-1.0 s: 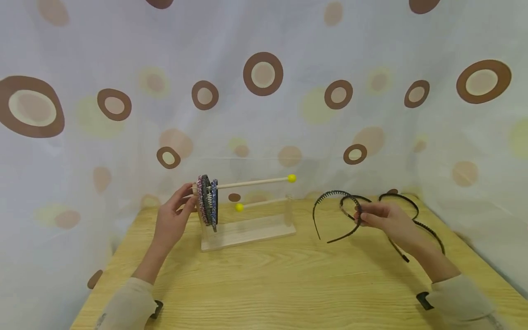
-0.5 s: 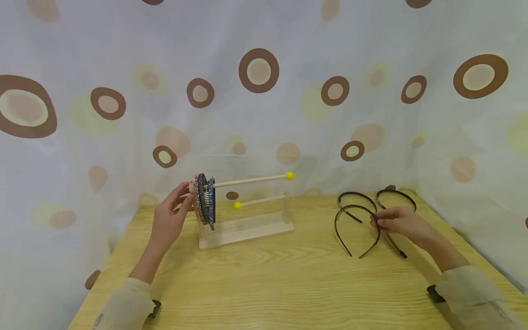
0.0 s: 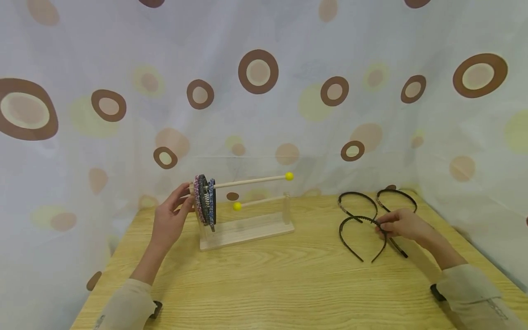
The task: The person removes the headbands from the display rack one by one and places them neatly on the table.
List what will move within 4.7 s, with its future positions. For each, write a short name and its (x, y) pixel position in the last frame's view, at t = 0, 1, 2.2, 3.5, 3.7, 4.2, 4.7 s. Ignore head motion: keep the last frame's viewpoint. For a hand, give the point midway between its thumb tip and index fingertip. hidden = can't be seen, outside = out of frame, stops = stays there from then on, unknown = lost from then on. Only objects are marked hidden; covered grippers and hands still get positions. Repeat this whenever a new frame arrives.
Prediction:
blue beaded headband: (213, 204) (213, 204) (213, 204) (215, 201) (217, 197) (223, 179) (242, 163)
right hand: (379, 222) (370, 220) (257, 197) (219, 199) (222, 194) (234, 182) (259, 168)

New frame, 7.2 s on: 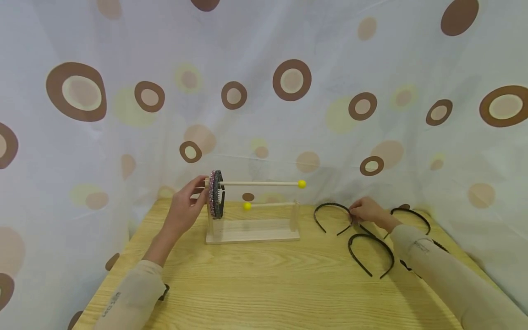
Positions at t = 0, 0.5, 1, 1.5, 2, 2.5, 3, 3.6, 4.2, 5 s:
dark grey beaded headband: (219, 194) (219, 194) (219, 194) (219, 194) (219, 194) (218, 197) (220, 198) (224, 197) (229, 198) (243, 184)
black comb headband: (216, 194) (216, 194) (216, 194) (216, 194) (216, 194) (216, 194) (218, 197) (221, 198) (227, 200) (239, 206)
pink beaded headband: (212, 194) (212, 194) (212, 194) (212, 194) (212, 194) (212, 194) (212, 194) (217, 196) (222, 199) (224, 198)
right hand: (352, 208) (350, 213) (334, 181) (274, 197) (233, 204) (224, 211) (226, 209) (233, 202) (238, 202) (253, 188)

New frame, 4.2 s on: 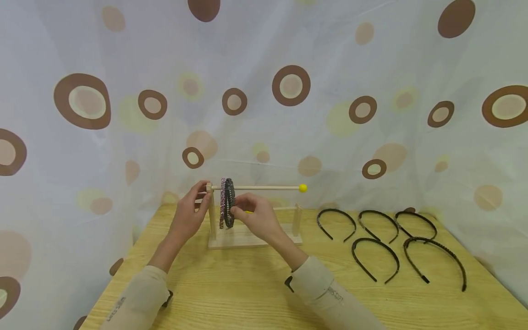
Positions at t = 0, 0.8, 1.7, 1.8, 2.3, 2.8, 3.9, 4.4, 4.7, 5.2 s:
dark grey beaded headband: (230, 202) (244, 188) (298, 171) (308, 171) (336, 199) (329, 240) (328, 257) stops
black comb headband: (227, 204) (237, 209) (236, 225) stops
pink beaded headband: (223, 203) (225, 201) (203, 194) stops
left hand: (219, 187) (219, 187) (219, 188) (219, 188) (215, 186) (204, 182) (200, 181) stops
right hand: (239, 205) (254, 192) (313, 177) (324, 178) (363, 197) (352, 223) (346, 241) (341, 235) (319, 225) (266, 221)

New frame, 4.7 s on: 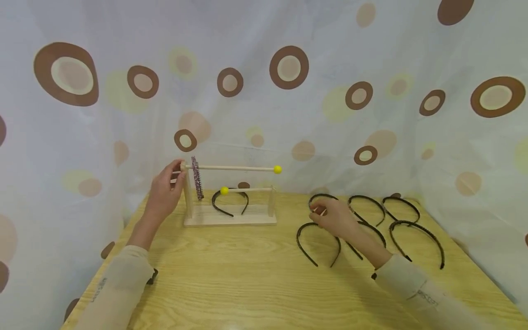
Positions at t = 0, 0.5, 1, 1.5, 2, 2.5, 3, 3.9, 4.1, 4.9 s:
black comb headband: (230, 201) (230, 201) (230, 201) (225, 193) (225, 197) (225, 198) (222, 206) (220, 205) (217, 208) (264, 216)
right hand: (314, 211) (262, 207) (233, 208) (233, 211) (226, 211) (230, 208) (240, 220) (227, 217) (230, 216) (290, 214)

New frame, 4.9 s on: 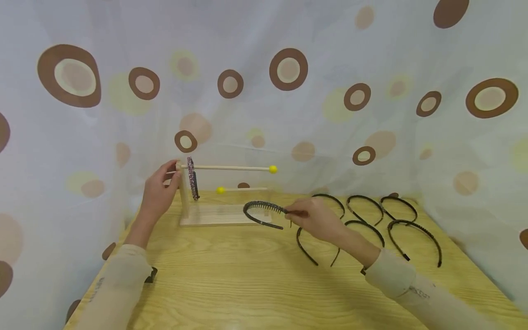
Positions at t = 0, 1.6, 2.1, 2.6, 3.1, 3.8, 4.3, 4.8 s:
black comb headband: (266, 214) (286, 208) stops
pink beaded headband: (193, 179) (193, 179) (193, 179) (193, 179) (193, 179) (186, 183) (196, 176) (256, 198)
left hand: (189, 165) (176, 164) stops
right hand: (290, 214) (308, 205) (285, 170) (231, 179) (192, 195) (188, 200) (195, 193) (251, 200)

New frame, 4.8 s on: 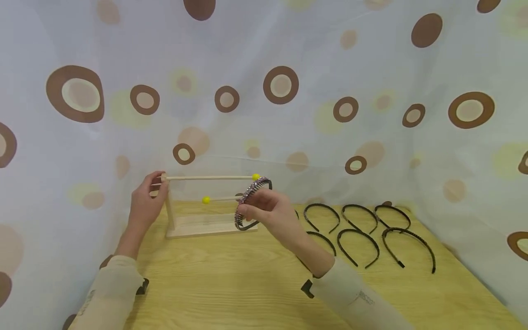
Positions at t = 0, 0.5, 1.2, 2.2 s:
pink beaded headband: (252, 204) (276, 221) (288, 224) hidden
right hand: (248, 207) (281, 207) (295, 203) unknown

